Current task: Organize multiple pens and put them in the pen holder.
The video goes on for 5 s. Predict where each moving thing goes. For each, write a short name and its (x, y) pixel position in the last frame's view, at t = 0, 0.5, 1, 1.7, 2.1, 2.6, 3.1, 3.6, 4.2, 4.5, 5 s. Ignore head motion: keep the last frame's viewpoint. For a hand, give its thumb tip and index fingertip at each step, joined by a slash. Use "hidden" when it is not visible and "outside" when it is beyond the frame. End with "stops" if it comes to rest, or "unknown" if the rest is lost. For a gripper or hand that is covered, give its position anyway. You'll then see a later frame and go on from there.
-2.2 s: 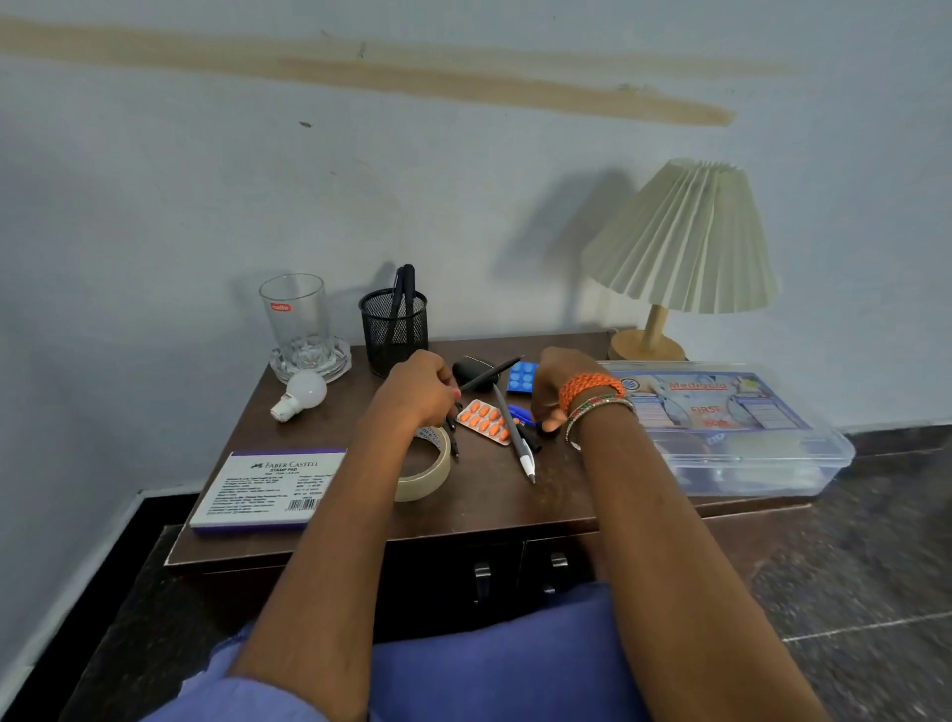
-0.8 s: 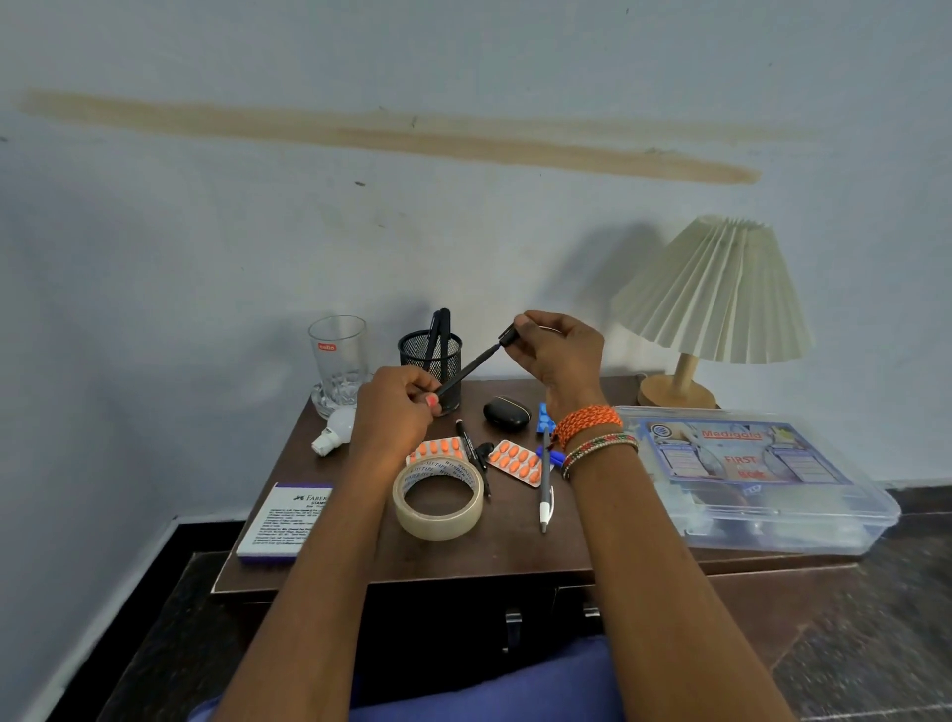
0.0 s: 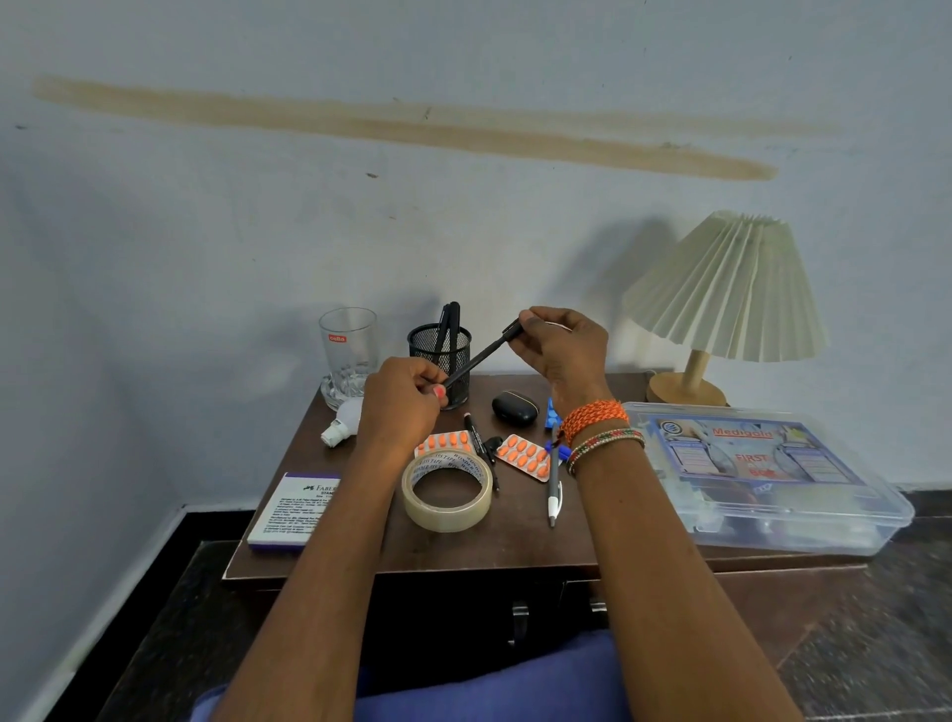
black pen: (473, 362) (490, 356) (505, 370) (487, 372) (484, 284) (464, 330) (460, 338) stops
black pen cap: (513, 329) (510, 327) (521, 335) (498, 342) (524, 263) (479, 299) (467, 317) stops
black and silver pen: (479, 445) (479, 445) (479, 445) (479, 445) (479, 445) (479, 445) (479, 445) (479, 445) (480, 445) (477, 438) (499, 390)
left hand: (433, 384)/(441, 373) (462, 381)/(477, 374) (476, 408)/(499, 397) (463, 402)/(479, 388) (389, 377)/(404, 365) (390, 370)/(403, 363) (395, 371)/(410, 365) (422, 391)/(440, 389) (428, 417)/(448, 412) (423, 417)/(444, 414) (473, 409)/(488, 367)
right hand: (522, 322)/(528, 316) (527, 302)/(517, 322) (541, 303)/(520, 324) (492, 336)/(499, 334) (521, 261)/(531, 257) (482, 299)/(481, 296) (496, 313)/(497, 290) (491, 321)/(484, 316) (467, 426)/(487, 409) (462, 421)/(483, 415) (469, 360)/(473, 377)

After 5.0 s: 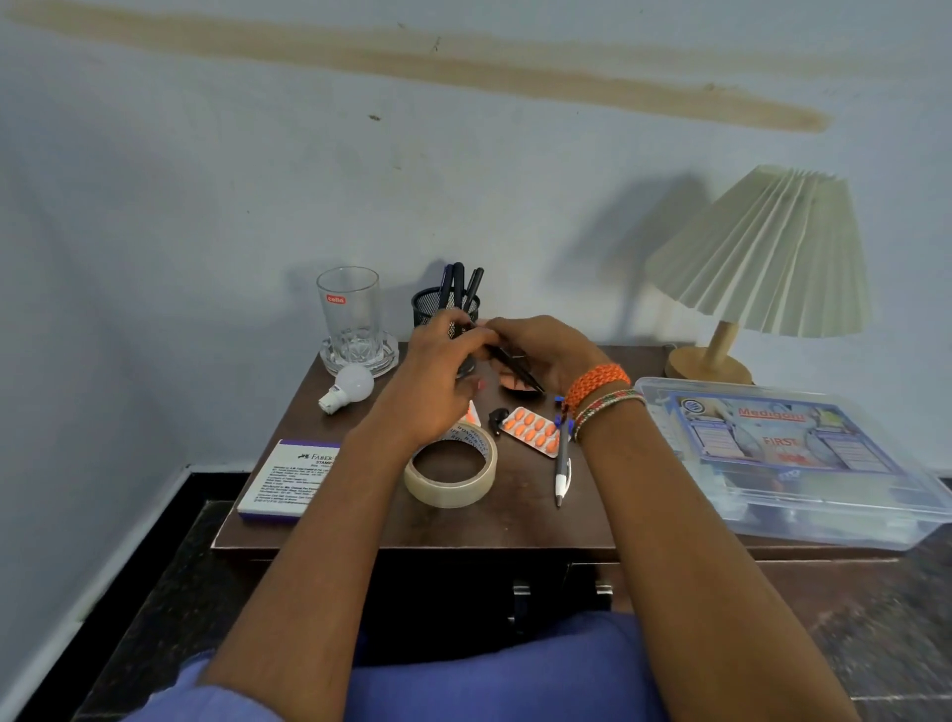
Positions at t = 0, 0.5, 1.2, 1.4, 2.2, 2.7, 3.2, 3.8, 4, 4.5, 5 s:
black and silver pen: (506, 359) (504, 359) (506, 362) (504, 357) (499, 341) (487, 335) (493, 329) (464, 318) (453, 323) (462, 335) (458, 251)
blue pen cap: (578, 430) (578, 430) (571, 335) (569, 305) (535, 323) (512, 316) (511, 312) (490, 286) (481, 300) (493, 303) (496, 196)
left hand: (478, 379)/(496, 335) (492, 348)/(483, 354) (484, 364)/(491, 368) (481, 359)/(489, 362) (478, 346)/(485, 348) (468, 335)/(474, 336) (470, 336)/(481, 340) (448, 321)/(455, 320) (439, 329)/(442, 323) (453, 352)/(449, 359) (412, 336)/(393, 314)
right hand: (476, 326)/(479, 344) (583, 383)/(582, 378) (564, 386)/(578, 372) (558, 308)/(575, 296) (546, 311)/(559, 305) (542, 291)/(527, 301) (525, 286)/(532, 298) (474, 298)/(493, 278) (467, 311)/(488, 291) (503, 309)/(507, 288) (494, 210)/(511, 180)

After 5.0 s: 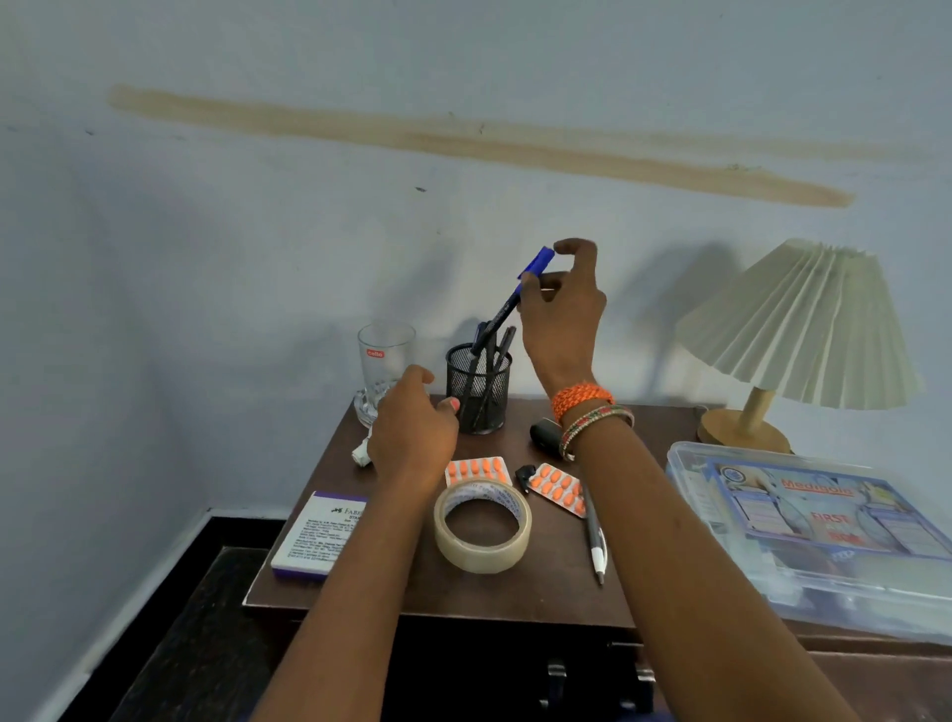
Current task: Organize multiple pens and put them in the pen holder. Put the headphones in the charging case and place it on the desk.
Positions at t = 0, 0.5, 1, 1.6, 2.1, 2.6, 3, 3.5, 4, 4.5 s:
black and silver pen: (501, 316) (467, 336) (465, 363) (469, 374) (469, 374) (469, 374) (469, 374) (469, 374) hidden hidden
blue pen cap: (537, 265) (482, 291) (469, 326) (473, 340) (473, 340) (473, 340) (473, 340) (473, 340) (473, 340) hidden
black earbud charging case: (547, 438) (547, 438) (547, 438) (547, 438) (547, 438) (547, 438) (550, 434) (545, 409) (501, 358) (497, 344)
left hand: (451, 394)/(432, 371) (420, 377)/(421, 367) (424, 377)/(430, 370) (431, 382)/(438, 374) (505, 426)/(516, 422) (536, 464)/(553, 461) (505, 436)/(532, 431) (519, 419)/(521, 395) (499, 377)/(491, 361) (490, 363)/(475, 325)
right hand: (535, 278)/(551, 251) (479, 305)/(492, 278) (469, 338)/(473, 317) (499, 325)/(474, 318) (587, 346)/(563, 337) (641, 448)/(624, 436) (555, 435)/(576, 427) (535, 423)/(558, 409) (512, 395)/(506, 338) (515, 352)/(515, 325)

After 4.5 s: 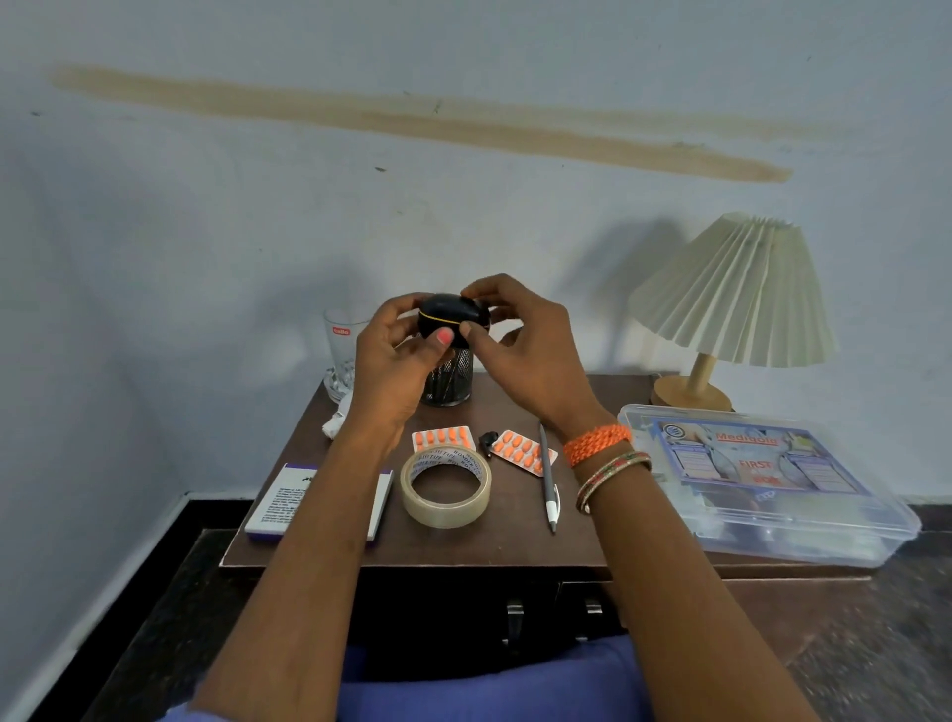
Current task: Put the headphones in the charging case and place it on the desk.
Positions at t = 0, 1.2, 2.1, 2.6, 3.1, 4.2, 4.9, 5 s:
black earbud charging case: (452, 317) (451, 321) (440, 324) (451, 331) (452, 331) (511, 359) (552, 376) (553, 376)
black earbud: (488, 442) (488, 442) (497, 405) (488, 316) (473, 324) (528, 362) (572, 381) (572, 381)
black earbud: (588, 468) (588, 468) (588, 468) (588, 468) (588, 468) (588, 468) (575, 441) (573, 437)
left hand: (446, 335)/(431, 300) (441, 341)/(422, 287) (431, 341)/(410, 292) (446, 348)/(426, 294) (447, 348)/(428, 294) (497, 373)/(495, 321) (542, 391)/(541, 342) (542, 392)/(541, 342)
right hand: (467, 322)/(467, 297) (517, 350)/(498, 350) (501, 400)/(497, 399) (495, 315)/(496, 301) (482, 323)/(476, 311) (595, 378)/(559, 369) (586, 445)/(585, 437) (585, 444)/(585, 439)

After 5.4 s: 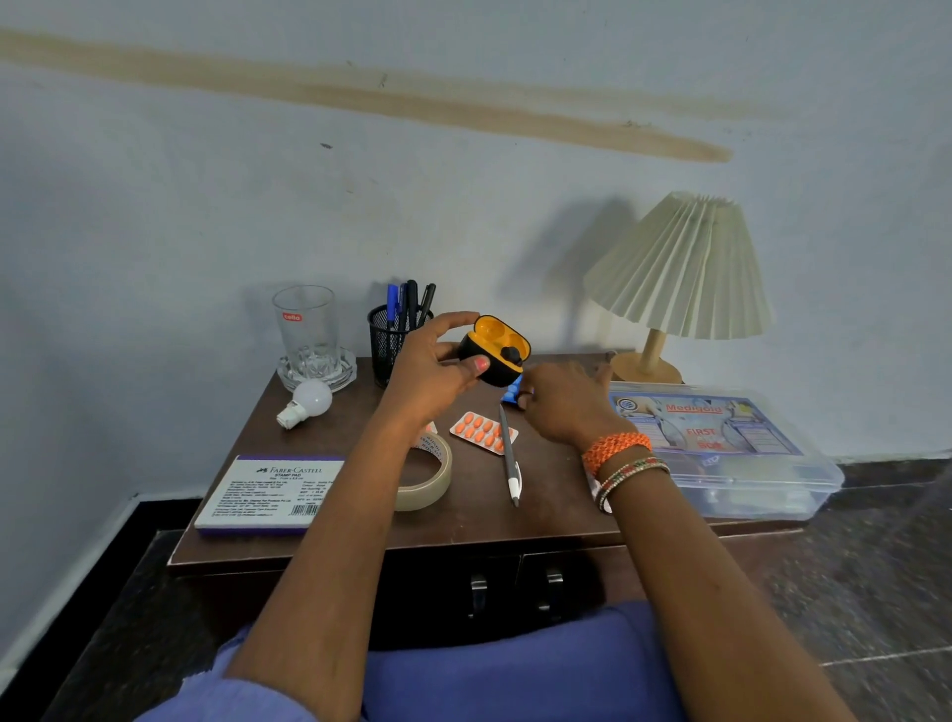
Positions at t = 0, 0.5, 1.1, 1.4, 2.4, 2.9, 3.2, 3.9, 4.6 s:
black earbud charging case: (494, 351) (471, 350) (461, 352) (460, 348) (456, 341) (455, 344) (485, 301) (461, 369) (453, 369)
black earbud: (510, 354) (490, 355) hidden hidden hidden hidden hidden hidden hidden
black earbud: (524, 399) (510, 306) (464, 332) (459, 332) hidden hidden hidden hidden hidden
left hand: (483, 365)/(479, 315) (461, 362)/(460, 308) (455, 365)/(458, 310) (456, 361)/(457, 305) (449, 353)/(438, 311) (446, 339)/(436, 329) (396, 346)/(402, 327) (384, 369)/(408, 342) (384, 375)/(411, 352)
right hand: (525, 388)/(526, 386) (511, 305)/(516, 297) (461, 323)/(469, 325) (479, 317)/(471, 318) (483, 339)/(478, 322) (440, 366)/(451, 319) (478, 320)/(493, 287) (464, 376)/(462, 349) (452, 372)/(460, 341)

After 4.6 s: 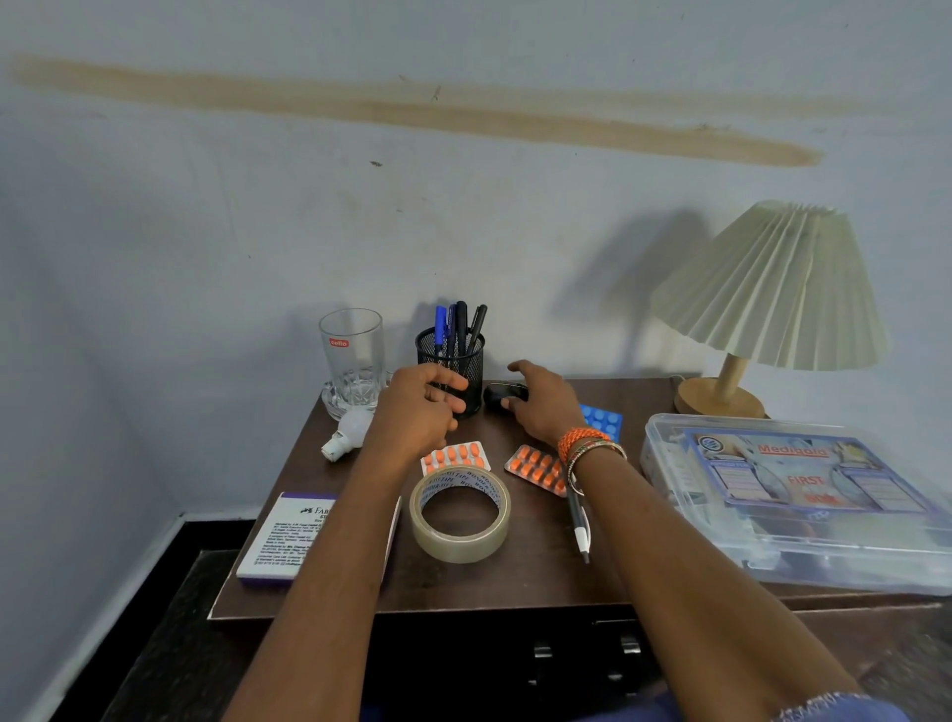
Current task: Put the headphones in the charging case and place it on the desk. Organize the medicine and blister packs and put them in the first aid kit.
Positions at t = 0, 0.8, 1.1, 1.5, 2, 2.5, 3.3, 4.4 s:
grey and white pen: (577, 512) (579, 504) (589, 509) (538, 394) (527, 367) (528, 326) (470, 315) (481, 342)
left hand: (436, 408)/(464, 382) (470, 433)/(501, 413) (474, 438)/(501, 417) (515, 435)/(516, 398) (511, 396)/(513, 360) (458, 404)/(466, 364) (397, 389)/(408, 365) (511, 407)/(520, 369)
right hand: (504, 399)/(511, 365) (566, 450)/(574, 444) (555, 456)/(567, 451) (541, 360)/(545, 372) (530, 337)/(522, 348) (550, 296)/(553, 299) (475, 312)/(480, 288) (582, 335)/(551, 298)

